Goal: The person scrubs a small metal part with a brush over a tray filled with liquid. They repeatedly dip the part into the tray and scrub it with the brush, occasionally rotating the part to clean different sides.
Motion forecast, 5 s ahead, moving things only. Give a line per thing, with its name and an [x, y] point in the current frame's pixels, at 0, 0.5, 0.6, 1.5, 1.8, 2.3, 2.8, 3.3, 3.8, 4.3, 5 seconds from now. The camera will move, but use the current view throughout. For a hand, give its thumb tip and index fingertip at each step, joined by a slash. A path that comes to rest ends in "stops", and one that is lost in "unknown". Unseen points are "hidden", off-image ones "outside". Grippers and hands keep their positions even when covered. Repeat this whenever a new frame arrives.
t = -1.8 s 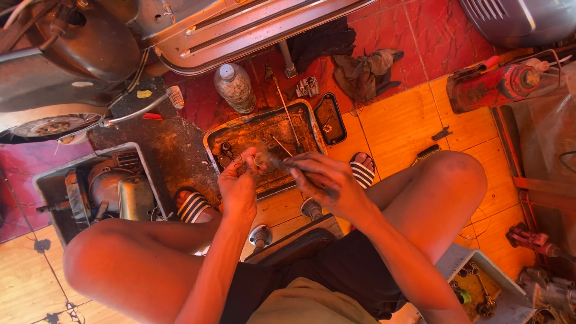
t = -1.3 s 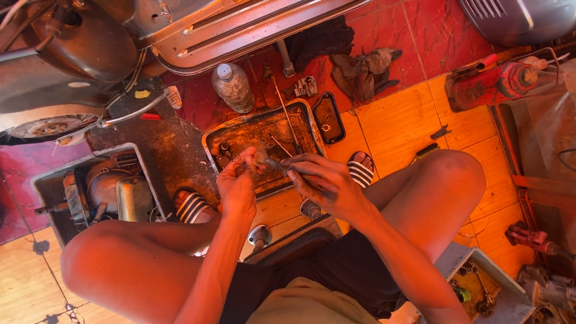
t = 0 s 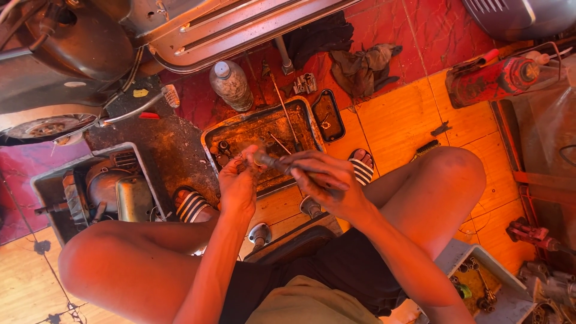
small dark-handled paintbrush: [293, 172] [296, 169] [291, 174] [290, 172] [290, 171] [286, 177] [294, 173] [288, 179] [285, 169] [273, 167] [273, 164]
small round metal ring nut: [256, 159] [256, 159] [255, 160] [254, 159] [254, 159] [253, 161] [253, 160] [254, 161] [264, 158] [258, 160] [248, 178]
left hand: [251, 153]/[255, 145] [248, 154]/[252, 146] [249, 156]/[253, 148] [247, 154]/[249, 146] [244, 155]/[248, 148] [245, 155]/[249, 147] [244, 156]/[247, 149] [246, 156]/[249, 149] [256, 156]/[257, 148] [251, 156]/[251, 149] [254, 172]/[254, 172]
right hand: [293, 173]/[285, 171] [292, 174]/[285, 169] [293, 169]/[288, 165] [289, 182]/[283, 176] [286, 181]/[281, 175] [290, 193]/[282, 184] [289, 183]/[283, 173] [286, 192]/[279, 183] [299, 181]/[272, 155] [280, 177]/[261, 152] [277, 177]/[264, 160]

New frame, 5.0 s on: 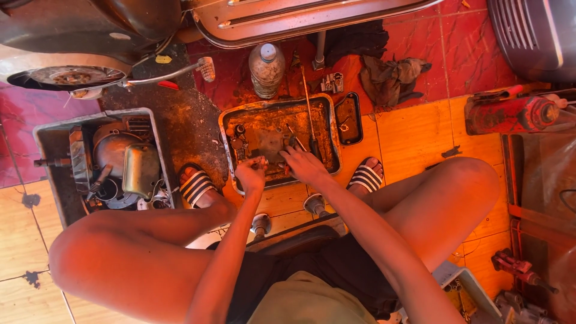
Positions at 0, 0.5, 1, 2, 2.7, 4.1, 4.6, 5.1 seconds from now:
small dark-handled paintbrush: [289, 157] [264, 164] [266, 167] [306, 151] [320, 151] [294, 156] [275, 166] [274, 167]
small round metal ring nut: [258, 166] [249, 175] [248, 173] [264, 144] [274, 134] [243, 144] hidden hidden
left hand: [266, 160]/[265, 160] [253, 171]/[252, 170] [250, 174]/[247, 173] [253, 133]/[269, 142] [268, 127]/[276, 125] [255, 150]/[250, 155] [260, 160]/[260, 140] [251, 154]/[254, 148]
right hand: [291, 170]/[281, 151] [265, 176]/[256, 168] [264, 180]/[258, 170] [305, 146]/[300, 144] [313, 158]/[318, 154] [297, 168]/[290, 149] [270, 158]/[273, 155] [279, 183]/[270, 163]

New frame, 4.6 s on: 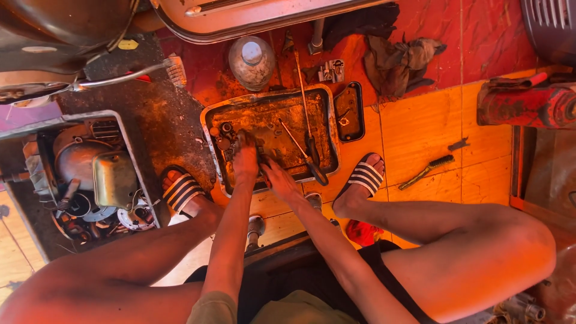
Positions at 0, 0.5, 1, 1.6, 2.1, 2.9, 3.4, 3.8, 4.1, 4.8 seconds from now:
small dark-handled paintbrush: [266, 169] [265, 168] [267, 163] [299, 161] [315, 200] [320, 192] [322, 188] [309, 198] [309, 199] [310, 203]
small dark metal nut: hidden hidden [246, 138] [271, 142] [271, 159] [266, 149] [274, 152] [264, 154] [264, 153] [262, 149]
left hand: [249, 159]/[249, 137] [241, 149]/[243, 142] [259, 145]/[253, 139] [272, 144]/[269, 136] [277, 164]/[269, 152] [258, 149]/[277, 150] [270, 155]/[278, 147] [260, 150]/[271, 140] [262, 152]/[276, 144] [263, 148]/[266, 139]
right hand: [260, 163]/[264, 155] [272, 184]/[261, 163] [264, 162]/[261, 157] [285, 163]/[286, 158] [301, 204]/[304, 198] [307, 195]/[307, 190] [311, 191]/[312, 187] [298, 205]/[301, 201] [298, 204]/[298, 201] [302, 207]/[305, 206]

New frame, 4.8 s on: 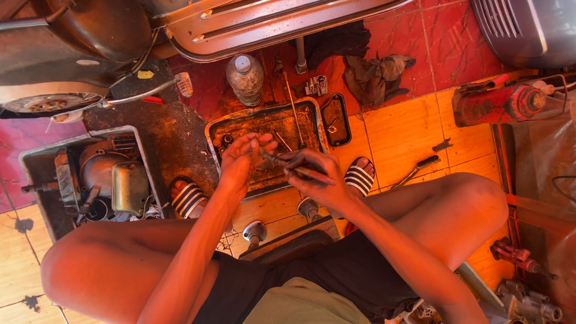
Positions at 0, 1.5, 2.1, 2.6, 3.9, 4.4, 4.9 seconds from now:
right hand: [285, 172]/[287, 170] [282, 184]/[283, 179] [283, 179]/[284, 175] [283, 176]/[282, 172] [286, 166]/[287, 163] [287, 166]/[288, 162] [284, 176]/[282, 173]

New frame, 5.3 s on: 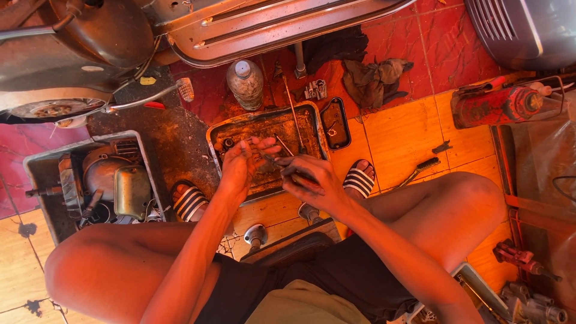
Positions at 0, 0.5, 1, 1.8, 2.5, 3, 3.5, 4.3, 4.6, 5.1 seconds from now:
small dark-handled paintbrush: [291, 174] [276, 182] [267, 178] [281, 154] [280, 144] [279, 152] [278, 160] [277, 156] [268, 156] [268, 167]
small dark metal nut: [247, 141] [246, 151] [239, 153] [252, 135] [252, 133] [246, 132] [241, 140] [237, 132] stops
left hand: [244, 140]/[261, 141] [249, 149]/[250, 147] [249, 149]/[246, 148] [249, 134]/[256, 124] [251, 137]/[257, 129] [249, 133]/[251, 125] [243, 139]/[239, 136] [236, 128]/[250, 127] [232, 124]/[253, 122] [232, 128]/[249, 126]
right hand: [283, 180]/[283, 177] [275, 189]/[272, 185] [264, 191]/[261, 179] [274, 156]/[269, 150] [274, 145]/[269, 136] [275, 153]/[270, 146] [269, 162]/[265, 152] [267, 158]/[265, 150] [270, 164]/[261, 160] [281, 184]/[265, 172]

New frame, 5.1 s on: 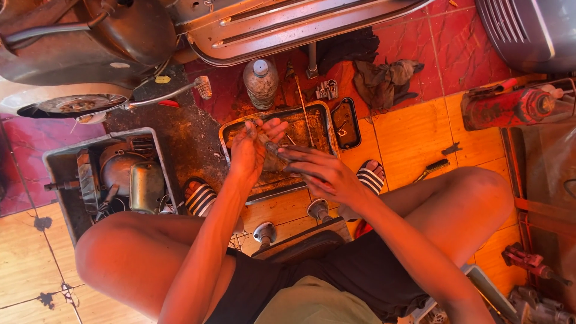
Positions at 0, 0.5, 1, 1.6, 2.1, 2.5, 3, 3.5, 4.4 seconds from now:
small dark-handled paintbrush: [288, 162] [304, 153] [311, 154] [306, 166] [301, 168] [309, 157] [312, 155] stops
small dark metal nut: [251, 126] [257, 128] [262, 130] [264, 131] [262, 131] [268, 131] [271, 132] [274, 130] [273, 135]
left hand: [249, 124]/[265, 123] [254, 125]/[269, 123] [259, 127]/[275, 122] [266, 129]/[266, 131] [264, 127]/[266, 129] [264, 131]/[273, 123] [268, 132]/[281, 126] [272, 134]/[281, 126] [268, 135]/[283, 138]
right hand: [301, 178]/[285, 167] [302, 162]/[294, 156] [301, 158]/[299, 153] [302, 170]/[295, 164] [304, 182]/[291, 167] [303, 162]/[299, 157] [308, 161]/[303, 157] [307, 156]/[302, 151] [305, 155]/[302, 150]

